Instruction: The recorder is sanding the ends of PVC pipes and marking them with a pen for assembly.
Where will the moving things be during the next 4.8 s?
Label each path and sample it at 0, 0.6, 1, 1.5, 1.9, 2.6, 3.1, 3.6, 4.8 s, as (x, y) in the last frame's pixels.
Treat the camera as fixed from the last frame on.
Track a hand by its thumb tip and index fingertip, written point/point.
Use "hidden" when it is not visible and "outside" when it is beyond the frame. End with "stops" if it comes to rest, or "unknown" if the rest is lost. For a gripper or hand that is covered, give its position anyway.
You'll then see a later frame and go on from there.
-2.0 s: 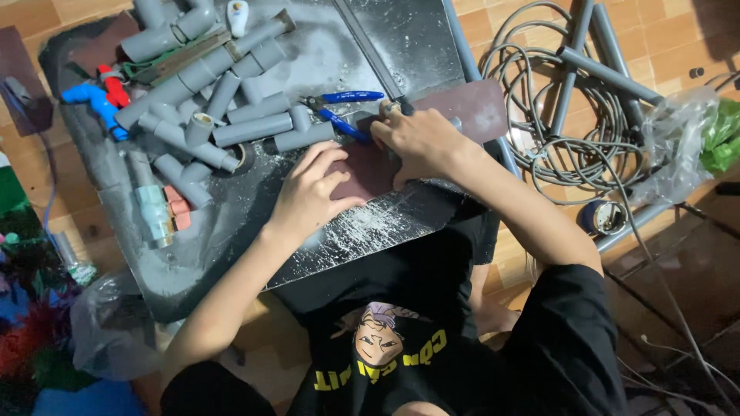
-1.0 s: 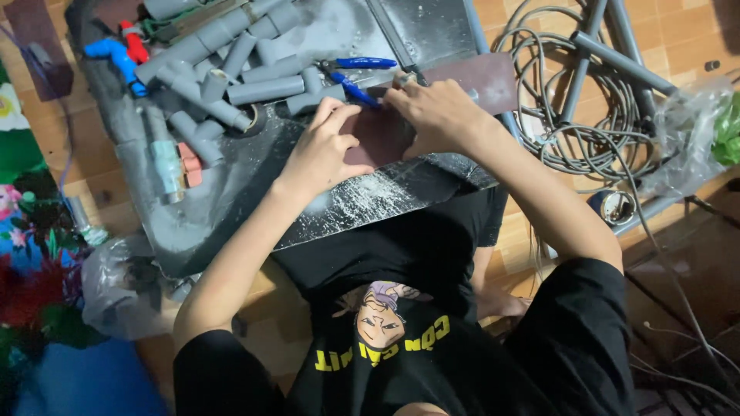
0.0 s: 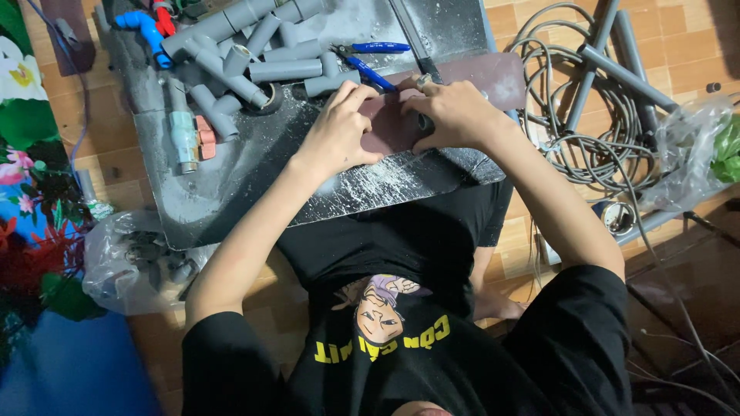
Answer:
small maroon sandpaper sheet: (390, 125) (394, 127) (398, 137) (395, 148) (401, 145) (373, 137) (356, 148) (342, 171) (363, 165)
short gray PVC pipe: (423, 120) (427, 136) (438, 140) (453, 144) (465, 148) (484, 151) (477, 164) (469, 200) (437, 217)
left hand: (376, 158)/(365, 135) (380, 167)/(360, 140) (386, 196)/(363, 149) (387, 205)/(366, 153) (394, 203)/(370, 153) (356, 154)/(347, 150) (340, 158)/(334, 144) (334, 183)/(322, 152) (358, 179)/(341, 153)
right hand: (419, 155)/(405, 107) (418, 157)/(406, 123) (419, 198)/(404, 129) (423, 195)/(413, 142) (439, 161)/(441, 126) (474, 157)/(476, 141) (470, 167)/(466, 153) (459, 193)/(464, 148) (434, 215)/(452, 158)

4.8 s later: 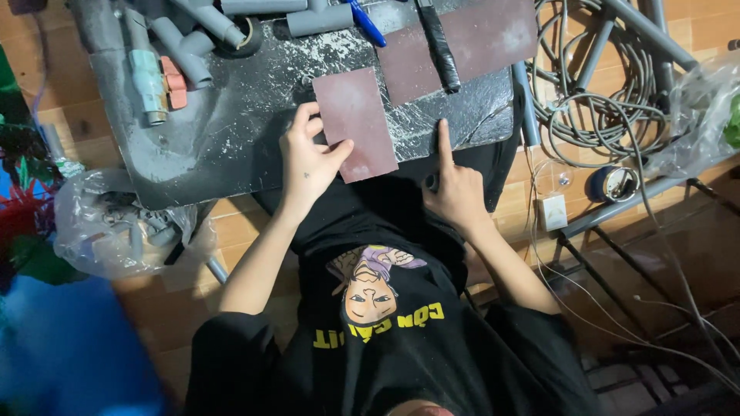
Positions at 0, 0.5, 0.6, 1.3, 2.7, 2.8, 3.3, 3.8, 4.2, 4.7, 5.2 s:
small maroon sandpaper sheet: (355, 124) (362, 121) (361, 121) (357, 119) (207, 290) (205, 295) (184, 309) (169, 332) (153, 324) (10, 330) (302, 90)
short gray PVC pipe: (432, 184) (404, 195) (396, 198) (407, 194) (457, 105) (457, 106) (456, 102) (457, 111) (454, 104) (461, 106) (452, 60)
left hand: (348, 140)/(330, 109) (360, 139)/(340, 104) (360, 138)/(340, 105) (352, 137)/(328, 100) (210, 305)/(191, 294) (200, 307)/(190, 302) (172, 316)/(168, 316) (148, 323)/(148, 329) (143, 328)/(132, 334) (20, 331)/(13, 329) (277, 76)/(286, 49)
right hand: (429, 183)/(452, 120) (399, 195)/(416, 130) (394, 199)/(398, 134) (403, 192)/(409, 130) (430, 89)/(435, 90) (433, 91)/(438, 91) (430, 87)/(435, 80) (431, 96)/(438, 91) (427, 87)/(434, 81) (436, 92)/(441, 72) (417, 45)/(427, 23)

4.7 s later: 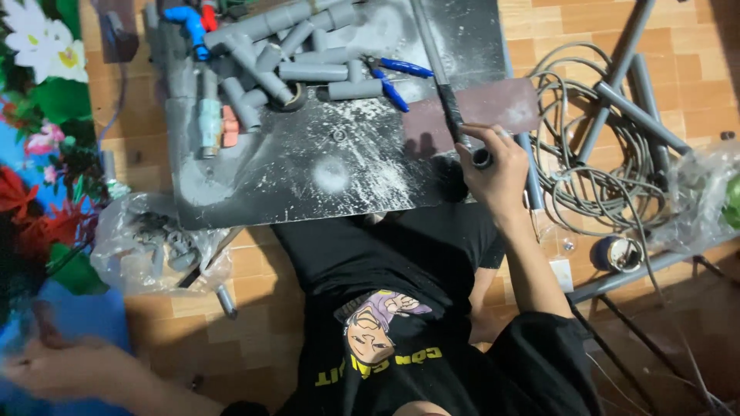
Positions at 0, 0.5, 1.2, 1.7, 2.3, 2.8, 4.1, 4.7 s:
small maroon sandpaper sheet: (49, 329) (366, 136) (411, 153) (434, 134) (432, 125) (403, 111) stops
short gray PVC pipe: (481, 158) (474, 120) (468, 123) (504, 98) (487, 86) (458, 53) (433, 86) (427, 96)
left hand: (58, 331)/(51, 328) (331, 123)/(342, 104) (391, 139)/(405, 127) (409, 182)/(405, 156) (414, 167)/(417, 141) (403, 108)/(406, 94) (395, 102)/(394, 103) (392, 110)/(392, 107)
right hand: (460, 145)/(465, 129) (446, 107)/(455, 91) (446, 122)/(453, 110) (507, 91)/(507, 63) (516, 54)/(489, 43) (461, 47)/(454, 22) (427, 94)/(439, 62) (424, 100)/(432, 68)

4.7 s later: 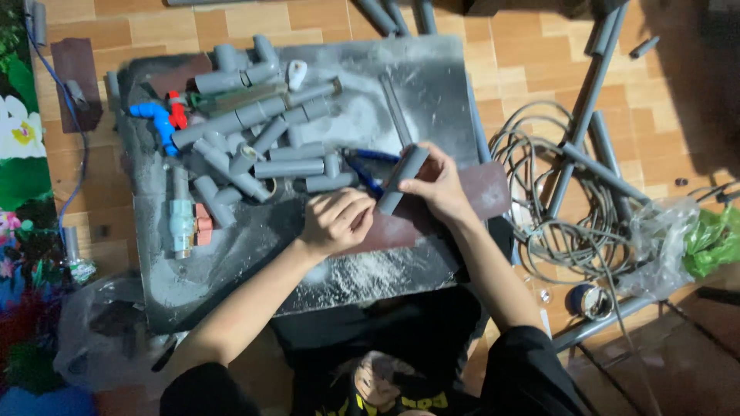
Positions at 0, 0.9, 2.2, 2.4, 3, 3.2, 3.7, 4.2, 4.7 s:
short gray PVC pipe: (402, 180) (400, 175) (406, 173) (407, 172) (412, 169) (411, 168) (410, 164) (439, 161) (410, 180)
left hand: (370, 201)/(370, 199) (368, 198)/(364, 197) (363, 195)/(359, 197) (362, 193)/(358, 195) (369, 234)/(356, 225) (276, 145)/(279, 146) (265, 124)/(265, 114) (399, 204)/(388, 183) (381, 200)/(369, 176)
right hand: (400, 185)/(406, 153) (396, 181)/(405, 152) (400, 182)/(411, 151) (401, 179)/(413, 150) (404, 173)/(418, 147) (403, 172)/(417, 146) (402, 168)/(416, 142) (436, 153)/(438, 150) (399, 199)/(410, 157)

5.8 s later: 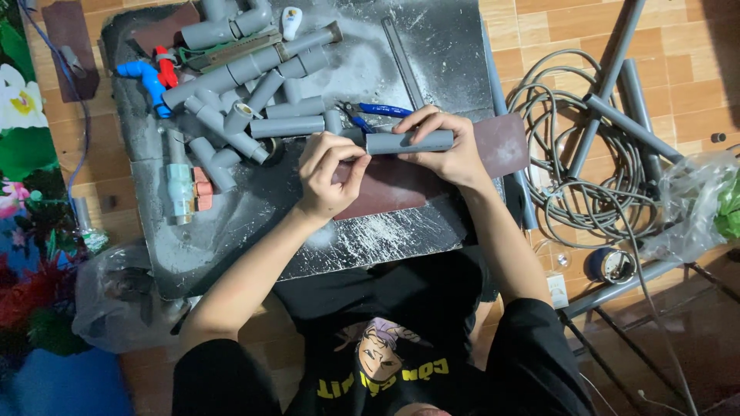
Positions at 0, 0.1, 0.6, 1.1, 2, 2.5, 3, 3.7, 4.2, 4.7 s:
short gray PVC pipe: (409, 142) (408, 143) (409, 143) (405, 146) (404, 144) (395, 149) (390, 155) (413, 128) (402, 135) (400, 139)
left hand: (369, 152)/(358, 154) (367, 152)/(356, 154) (362, 154)/(355, 156) (360, 154)/(352, 156) (361, 146)/(343, 143) (358, 146)/(340, 139) (348, 150)/(330, 145) (357, 139)/(352, 137) (362, 144)/(354, 129) (362, 147)/(357, 143)
right hand: (401, 157)/(414, 145) (401, 159)/(413, 145) (400, 157)/(412, 144) (399, 159)/(410, 147) (395, 156)/(408, 147) (397, 161)/(399, 154) (391, 169)/(393, 160) (406, 138)/(425, 122) (399, 147)/(413, 125) (396, 149)/(406, 128)

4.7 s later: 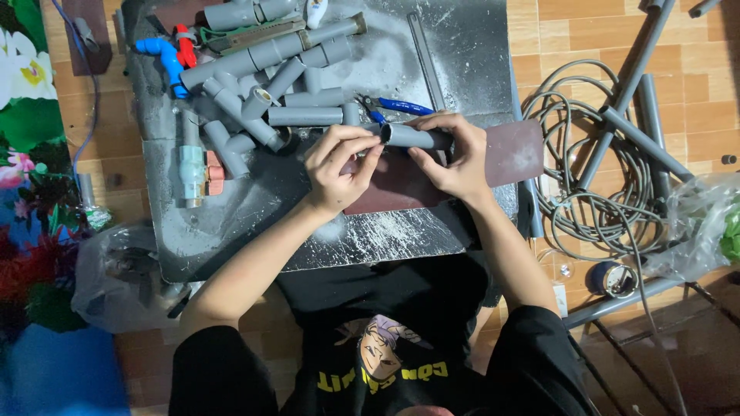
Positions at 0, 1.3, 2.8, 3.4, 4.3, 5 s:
short gray PVC pipe: (416, 138) (415, 136) (412, 135) (411, 134) (425, 122) (412, 132)
right hand: (411, 148)/(423, 127) (414, 144)/(422, 128) (412, 148)/(418, 128) (416, 143)/(419, 126) (419, 133)/(431, 114) (421, 138)/(423, 120)

